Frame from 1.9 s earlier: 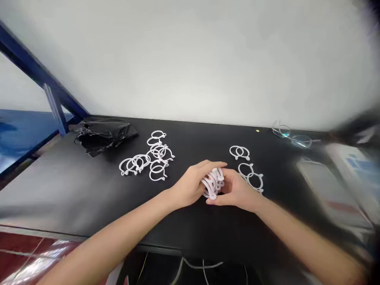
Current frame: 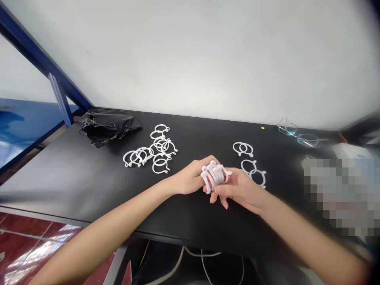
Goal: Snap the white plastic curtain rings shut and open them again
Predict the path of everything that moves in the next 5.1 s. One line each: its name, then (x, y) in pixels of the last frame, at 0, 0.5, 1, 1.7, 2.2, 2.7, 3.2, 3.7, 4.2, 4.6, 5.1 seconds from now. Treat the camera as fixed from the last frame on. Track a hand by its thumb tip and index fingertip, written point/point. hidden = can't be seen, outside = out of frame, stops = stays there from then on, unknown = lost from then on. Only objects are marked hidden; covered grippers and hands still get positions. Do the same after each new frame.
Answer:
bunch of white curtain rings: (214, 176) (211, 177) (212, 180) (212, 184) (215, 174) (144, 146) (143, 148) hidden hidden hidden hidden
bunch of white curtain rings: (249, 165) (249, 165) (249, 165) (249, 165) (249, 165) (249, 165) (249, 165) (249, 165) (249, 166) (267, 168) (265, 173)
left hand: (212, 179)/(218, 175) (209, 179)/(216, 178) (211, 179)/(214, 181) (223, 187)/(229, 178) (216, 177)/(218, 179) (135, 145)/(136, 148) (142, 146)/(145, 136) (156, 144)/(153, 136) (226, 153)/(237, 151) (247, 151)/(249, 149) (234, 165)/(236, 165)
right hand: (214, 187)/(206, 185) (211, 180)/(202, 189) (213, 170)/(209, 193) (221, 190)/(215, 215) (217, 180)/(214, 199) (232, 153)/(224, 157) (237, 152)/(231, 154) (262, 161)/(260, 156) (255, 174)/(249, 172) (267, 163)/(264, 164) (268, 169)/(269, 170)

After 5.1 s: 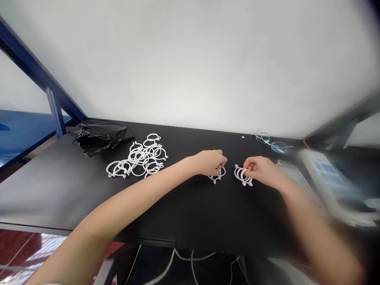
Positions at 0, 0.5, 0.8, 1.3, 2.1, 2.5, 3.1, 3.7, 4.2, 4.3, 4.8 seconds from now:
bunch of white curtain rings: (241, 175) (220, 166) (199, 165) (198, 168) (192, 176) (192, 178) (192, 180) (188, 169) (189, 175) (192, 177) (199, 176)
left hand: (217, 170)/(219, 169) (204, 166)/(211, 168) (200, 165)/(194, 165) (200, 166)/(196, 168) (202, 176)/(206, 163) (206, 176)/(206, 170) (205, 182)/(207, 174) (203, 164)/(215, 160) (208, 168)/(223, 170) (211, 172)/(224, 173) (199, 180)/(208, 178)
right hand: (246, 172)/(247, 173) (226, 164)/(231, 161) (205, 162)/(209, 163) (206, 166)/(208, 168) (211, 171)/(205, 177) (198, 181)/(201, 172) (195, 196)/(191, 176) (193, 195)/(201, 171) (190, 196)/(196, 179) (189, 195)/(197, 180) (196, 194)/(199, 187)

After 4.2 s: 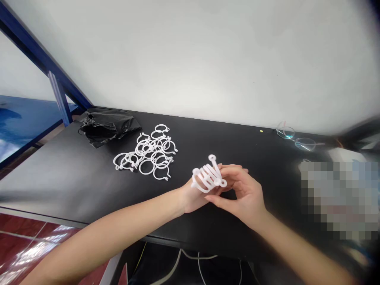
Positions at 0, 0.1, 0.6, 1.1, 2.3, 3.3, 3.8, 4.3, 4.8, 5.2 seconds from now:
bunch of white curtain rings: (208, 176) (211, 179) (219, 177) (216, 183) (217, 180) (215, 184) (214, 182) (219, 177) (219, 175) (147, 140)
left hand: (227, 167)/(246, 171) (231, 172)/(246, 173) (215, 179)/(225, 178) (222, 192)/(227, 185) (220, 188)/(223, 181) (212, 184)/(216, 181) (224, 191)/(227, 185) (221, 182)/(228, 176) (217, 177)/(227, 178) (153, 141)/(157, 133)
right hand: (205, 197)/(214, 180) (205, 196)/(214, 180) (214, 196)/(216, 188) (217, 188)/(213, 195) (207, 197)/(211, 193) (210, 187)/(211, 196) (223, 188)/(215, 217) (208, 204)/(213, 193) (216, 184)/(212, 193) (233, 164)/(225, 163)

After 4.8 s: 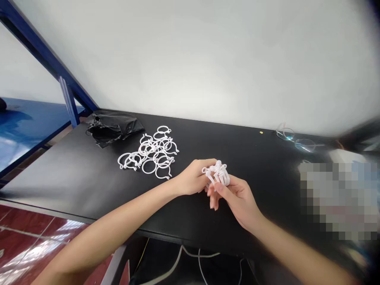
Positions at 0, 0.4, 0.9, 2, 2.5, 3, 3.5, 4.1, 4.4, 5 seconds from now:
bunch of white curtain rings: (217, 174) (149, 141) (143, 167) hidden hidden hidden hidden hidden hidden hidden
pile of white curtain rings: (154, 152) (154, 152) (154, 152) (168, 146) (213, 156) (220, 154) (225, 155) (222, 154) (222, 148) (222, 148)
left hand: (216, 177)/(225, 177) (155, 142)/(159, 134) (133, 166)/(139, 144) (174, 135)/(177, 132) (211, 136)/(214, 136) (199, 131)/(200, 135) (208, 163)/(206, 140) (201, 157)/(201, 141) (192, 146)/(193, 139) (200, 153)/(200, 154)
right hand: (214, 183)/(211, 191) (230, 164)/(224, 163) (216, 170)/(212, 169) (163, 160)/(170, 132) (213, 163)/(213, 144) (228, 152)/(227, 143) (240, 175)/(235, 144) (240, 160)/(235, 145) (247, 150)/(243, 145) (237, 157)/(235, 148)

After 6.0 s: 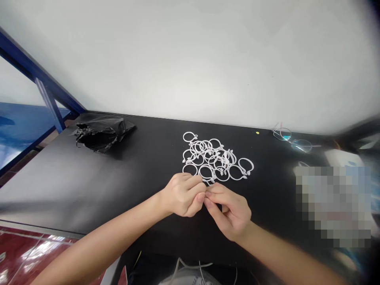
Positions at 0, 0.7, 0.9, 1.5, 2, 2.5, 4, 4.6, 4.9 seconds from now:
white plastic curtain ring: (207, 187) (155, 147) (151, 147) stops
white plastic curtain ring: hidden (202, 185) (204, 183) (203, 182) (207, 194) (160, 145) (158, 148) stops
white plastic curtain ring: hidden hidden hidden hidden (189, 173) (189, 173) (206, 188) (161, 147) (162, 150)
left hand: (203, 194)/(199, 199) (170, 143)/(167, 141) (202, 169)/(202, 160) (202, 168)/(210, 175) (203, 195)/(208, 195) (167, 142)/(164, 143) (201, 187)/(205, 193) (170, 144)/(164, 147) (172, 145)/(166, 146)
right hand: (208, 200)/(203, 201) (200, 191)/(204, 199) (203, 185)/(202, 194) (211, 184)/(208, 180) (209, 210)/(202, 201) (191, 197)/(183, 189) (208, 195)/(203, 200) (206, 181)/(202, 182) (206, 180)/(201, 184)

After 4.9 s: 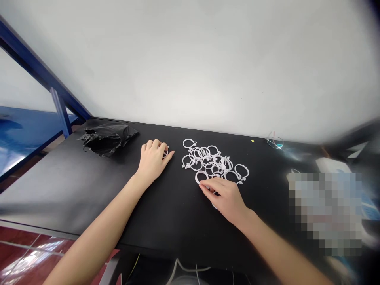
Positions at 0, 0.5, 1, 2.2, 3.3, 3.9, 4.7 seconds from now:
white plastic curtain ring: (202, 178) (206, 174) (235, 158) (199, 190) (161, 154) (164, 163) (164, 163)
left hand: (172, 151)/(167, 152) (206, 184)/(210, 169) (206, 185)/(208, 182) (203, 195)/(201, 191) (171, 147)/(164, 148) (200, 172)/(200, 174) (203, 187)/(199, 187)
right hand: (204, 184)/(200, 188) (213, 179)/(209, 176) (233, 165)/(238, 157) (201, 196)/(198, 197) (203, 187)/(204, 194) (209, 180)/(206, 172) (203, 190)/(200, 188)

